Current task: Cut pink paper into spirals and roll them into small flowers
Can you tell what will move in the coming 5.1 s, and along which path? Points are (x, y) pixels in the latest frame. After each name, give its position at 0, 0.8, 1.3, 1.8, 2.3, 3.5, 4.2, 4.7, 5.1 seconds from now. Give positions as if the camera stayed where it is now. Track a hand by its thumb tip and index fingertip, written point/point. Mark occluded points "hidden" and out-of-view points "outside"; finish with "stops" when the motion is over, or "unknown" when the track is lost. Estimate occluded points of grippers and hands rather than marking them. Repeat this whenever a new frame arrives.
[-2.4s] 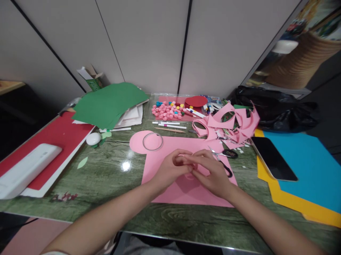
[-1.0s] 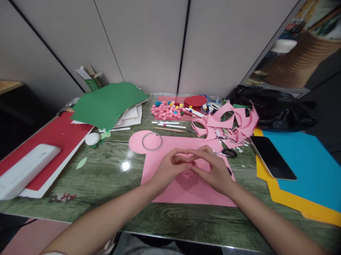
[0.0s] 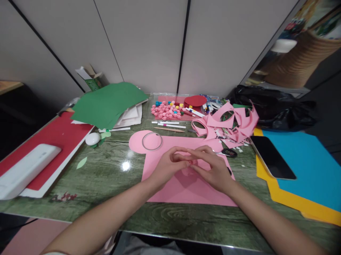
left hand: (191, 164)/(189, 153) (197, 169)/(193, 158) (193, 165)/(191, 154) (195, 168)/(192, 157) (192, 166)/(190, 153) (194, 167)/(191, 153) (197, 170)/(193, 157) (194, 172)/(192, 159) (194, 165)/(191, 155)
right hand: (191, 163)/(186, 150) (187, 167)/(182, 154) (191, 166)/(183, 153) (190, 165)/(183, 153) (191, 167)/(189, 149) (191, 167)/(188, 149) (191, 165)/(185, 152) (190, 170)/(184, 154) (192, 163)/(186, 150)

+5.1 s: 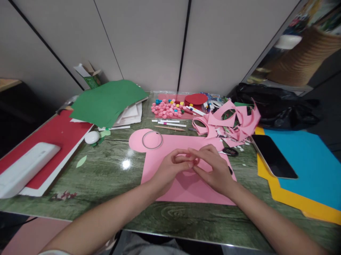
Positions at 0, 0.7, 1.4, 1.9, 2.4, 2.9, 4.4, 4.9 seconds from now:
right hand: (192, 163)/(187, 149) (190, 166)/(186, 149) (191, 166)/(185, 150) (193, 163)/(189, 147) (190, 165)/(183, 151) (191, 166)/(184, 149) (191, 165)/(181, 152) (192, 166)/(182, 152)

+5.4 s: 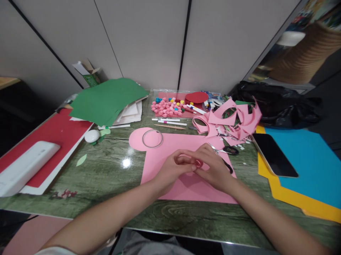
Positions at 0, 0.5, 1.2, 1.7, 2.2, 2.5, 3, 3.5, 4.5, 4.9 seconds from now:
pink paper spiral flower: (198, 164) (196, 162) (196, 163) (195, 164) (198, 161) (198, 163) (196, 161) (195, 159) (191, 160) (192, 164)
left hand: (199, 167)/(194, 159) (196, 166)/(194, 155) (199, 166)/(192, 157) (196, 167)/(194, 156) (194, 164)/(192, 153) (196, 164)/(193, 157) (194, 161)/(190, 149) (194, 159)/(188, 147) (191, 158)/(188, 151) (193, 162)/(192, 152)
right hand: (191, 162)/(182, 152) (191, 164)/(185, 149) (191, 162)/(183, 151) (193, 165)/(184, 151) (193, 161)/(186, 148) (192, 162)/(183, 150) (193, 163)/(188, 146) (195, 161)/(192, 144) (194, 160)/(190, 146) (193, 164)/(187, 145)

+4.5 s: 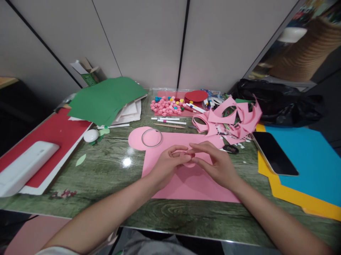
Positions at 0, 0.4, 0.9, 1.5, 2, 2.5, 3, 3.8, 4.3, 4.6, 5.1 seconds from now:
pink paper spiral flower: (190, 159) (192, 163) (194, 162) (193, 165) (194, 166) (195, 166) (195, 164) (195, 161) (193, 166) (195, 162) (193, 161)
left hand: (190, 157)/(187, 150) (192, 162)/(192, 151) (193, 162)/(191, 150) (195, 165)/(193, 152) (198, 167)/(195, 156) (198, 168)/(194, 155) (196, 167)/(194, 153) (193, 160)/(188, 150) (195, 166)/(193, 154) (193, 163)/(190, 151) (193, 161)/(189, 150)
right hand: (194, 159)/(190, 145) (193, 163)/(186, 144) (193, 161)/(188, 142) (193, 167)/(186, 145) (192, 166)/(184, 147) (192, 168)/(184, 149) (196, 166)/(187, 146) (194, 161)/(188, 144) (192, 168)/(187, 144) (194, 162)/(190, 142) (193, 164)/(190, 141)

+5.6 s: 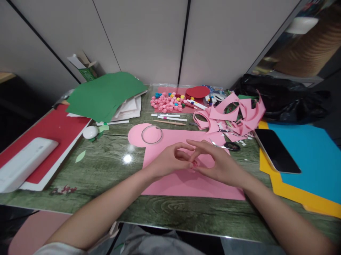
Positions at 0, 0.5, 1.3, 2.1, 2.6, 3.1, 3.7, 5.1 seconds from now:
pink paper spiral flower: (194, 165) (196, 160) (194, 163) (193, 160) (194, 161) (193, 159) (194, 168) (193, 157)
left hand: (195, 167)/(195, 151) (193, 160)/(190, 147) (194, 166)/(195, 148) (194, 161)/(192, 148) (194, 163)/(192, 149) (193, 159)/(190, 147) (195, 170)/(195, 154) (193, 159)/(188, 146)
right hand: (194, 166)/(187, 141) (195, 159)/(190, 140) (194, 165)/(190, 138) (196, 161)/(193, 134) (196, 161)/(188, 138) (197, 157)/(190, 136) (198, 167)/(188, 139) (196, 158)/(190, 136)

